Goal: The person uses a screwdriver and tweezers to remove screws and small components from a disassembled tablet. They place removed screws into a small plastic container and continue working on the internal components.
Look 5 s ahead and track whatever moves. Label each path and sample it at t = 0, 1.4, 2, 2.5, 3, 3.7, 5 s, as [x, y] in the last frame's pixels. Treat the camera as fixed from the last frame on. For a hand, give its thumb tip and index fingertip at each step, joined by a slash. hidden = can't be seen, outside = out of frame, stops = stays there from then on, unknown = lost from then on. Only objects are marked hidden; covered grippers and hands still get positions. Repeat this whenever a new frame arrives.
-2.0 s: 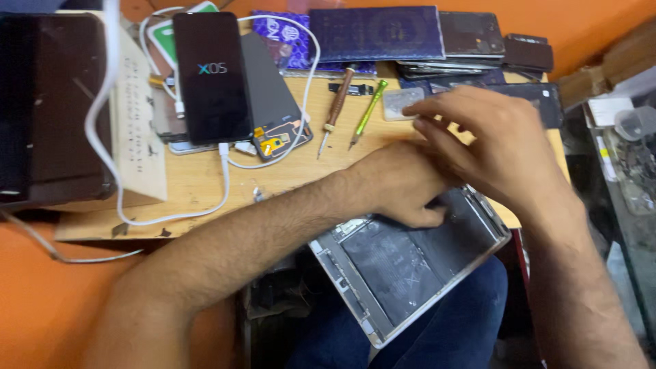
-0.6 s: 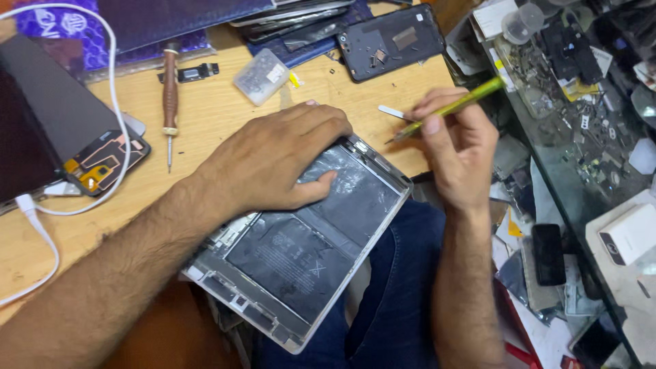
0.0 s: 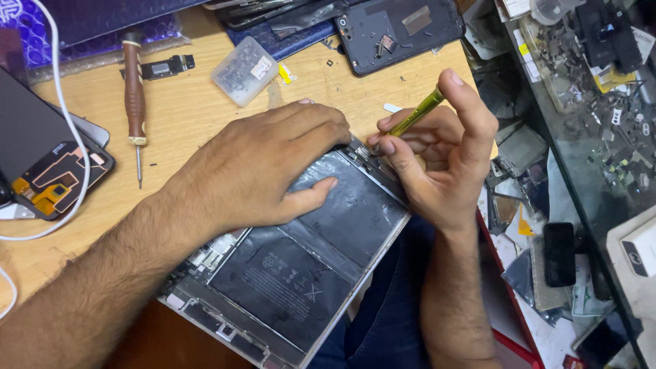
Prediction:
green metallic screwdriver: [412, 117] [387, 129] [405, 123] [411, 109] [408, 116] [381, 122] [404, 123]
opened tablet with exposed battery: [289, 251] [286, 256] [285, 258] [283, 255] [284, 254] [284, 253] [288, 233]
left hand: [330, 189]/[339, 139] [327, 184]/[333, 131] [329, 184]/[338, 134] [340, 159]/[327, 143] [332, 155]/[330, 136] [326, 160]/[324, 138] [365, 163]/[369, 140]
right hand: [386, 138]/[454, 76] [393, 135]/[423, 97] [382, 146]/[443, 92] [389, 125]/[479, 67] [390, 121]/[460, 79] [376, 128]/[411, 85] [399, 122]/[420, 77]

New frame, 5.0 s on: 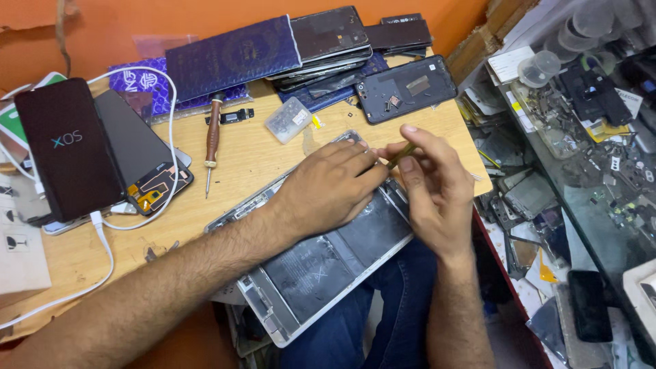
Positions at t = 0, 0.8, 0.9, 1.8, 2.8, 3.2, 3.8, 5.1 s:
green metallic screwdriver: [401, 155] [437, 145] [439, 143] [421, 148] [402, 147] [404, 147] [410, 145] [424, 155]
left hand: [375, 188]/[378, 170] [364, 178]/[367, 164] [365, 176]/[363, 165] [365, 178]/[369, 166] [362, 179]/[367, 166] [362, 180]/[366, 165] [367, 178]/[369, 161] [368, 177]/[371, 163]
right hand: [399, 156]/[411, 124] [417, 149]/[479, 113] [423, 148]/[488, 114] [404, 156]/[449, 121] [407, 148]/[415, 115] [405, 147]/[415, 117] [405, 158]/[424, 113] [407, 166]/[446, 117]

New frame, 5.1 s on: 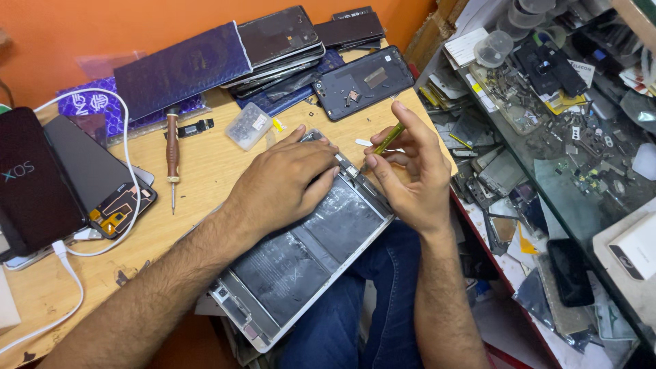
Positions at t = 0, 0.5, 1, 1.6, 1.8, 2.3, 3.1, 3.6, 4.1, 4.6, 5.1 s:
green metallic screwdriver: [383, 146] [374, 153] [362, 152] [368, 153] [369, 157] [378, 153] [389, 138] [412, 125] [248, 121] [285, 125] [353, 180]
small clear plastic screw box: [248, 126] [248, 126] [248, 126] [248, 126] [248, 126] [248, 126] [248, 126] [245, 129] [242, 132] [277, 128] [343, 175]
left hand: [332, 174]/[335, 159] [332, 176]/[335, 162] [332, 176]/[335, 162] [332, 176]/[334, 164] [331, 176]/[335, 164] [331, 176]/[334, 165] [337, 175]/[336, 168] [279, 110]/[277, 113] [178, 45]/[179, 58] [233, 82]/[228, 86] [313, 161]/[305, 157]
right hand: [370, 158]/[398, 106] [366, 165]/[381, 122] [363, 163]/[363, 135] [377, 151]/[373, 127] [376, 153]/[372, 128] [379, 156]/[386, 115] [379, 141]/[424, 103] [402, 120]/[435, 70] [253, 143]/[225, 117] [256, 149]/[251, 113] [329, 190]/[335, 169]

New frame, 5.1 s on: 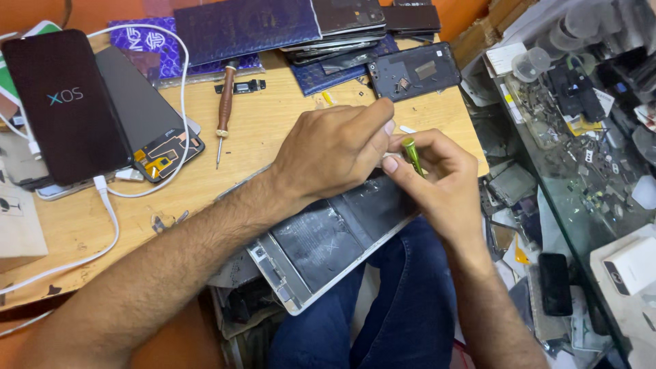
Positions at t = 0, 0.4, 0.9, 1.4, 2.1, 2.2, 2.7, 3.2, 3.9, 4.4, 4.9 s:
green metallic screwdriver: [413, 158] [400, 146] [395, 148] [392, 149] [398, 136] [399, 136] [417, 130] [419, 127] [430, 121] [417, 137] [420, 101]
small clear plastic screw box: [394, 154] [383, 144] [381, 140] [380, 137] [372, 136] [368, 136] [385, 118] [388, 114] [398, 103] [390, 105] [343, 54]
left hand: [387, 131]/[377, 128] [377, 110]/[371, 109] [372, 111]/[368, 105] [373, 113]/[370, 102] [366, 88]/[358, 90] [364, 83]/[356, 88] [374, 128]/[380, 104] [367, 124]/[370, 106] [379, 134]/[383, 91] [379, 130]/[377, 96] [342, 75]/[328, 45]
right hand: [389, 164]/[394, 145] [372, 155]/[379, 122] [367, 149]/[376, 120] [363, 148]/[376, 113] [380, 128]/[374, 107] [380, 125]/[376, 107] [406, 110]/[399, 95] [408, 107]/[400, 100] [424, 100]/[414, 93] [427, 97]/[404, 80] [414, 65]/[395, 53]

